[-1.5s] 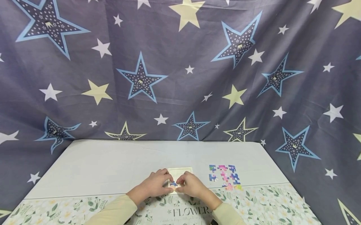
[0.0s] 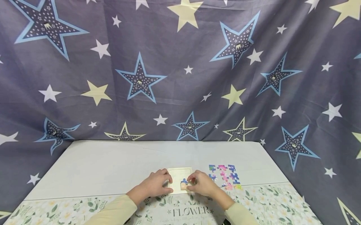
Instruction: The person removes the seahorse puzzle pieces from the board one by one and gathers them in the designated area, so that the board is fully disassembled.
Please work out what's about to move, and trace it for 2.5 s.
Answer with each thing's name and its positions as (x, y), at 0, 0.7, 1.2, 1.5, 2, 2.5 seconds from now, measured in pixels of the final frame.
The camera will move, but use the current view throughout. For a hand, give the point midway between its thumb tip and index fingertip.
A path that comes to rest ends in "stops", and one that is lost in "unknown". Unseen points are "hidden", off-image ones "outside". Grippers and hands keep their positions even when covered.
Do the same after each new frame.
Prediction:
blue and peach puzzle piece: (184, 184) (198, 184) (207, 185) (212, 185) (214, 186) hidden
right hand: (183, 184) (196, 185) (205, 185) (209, 186) (212, 187) unknown

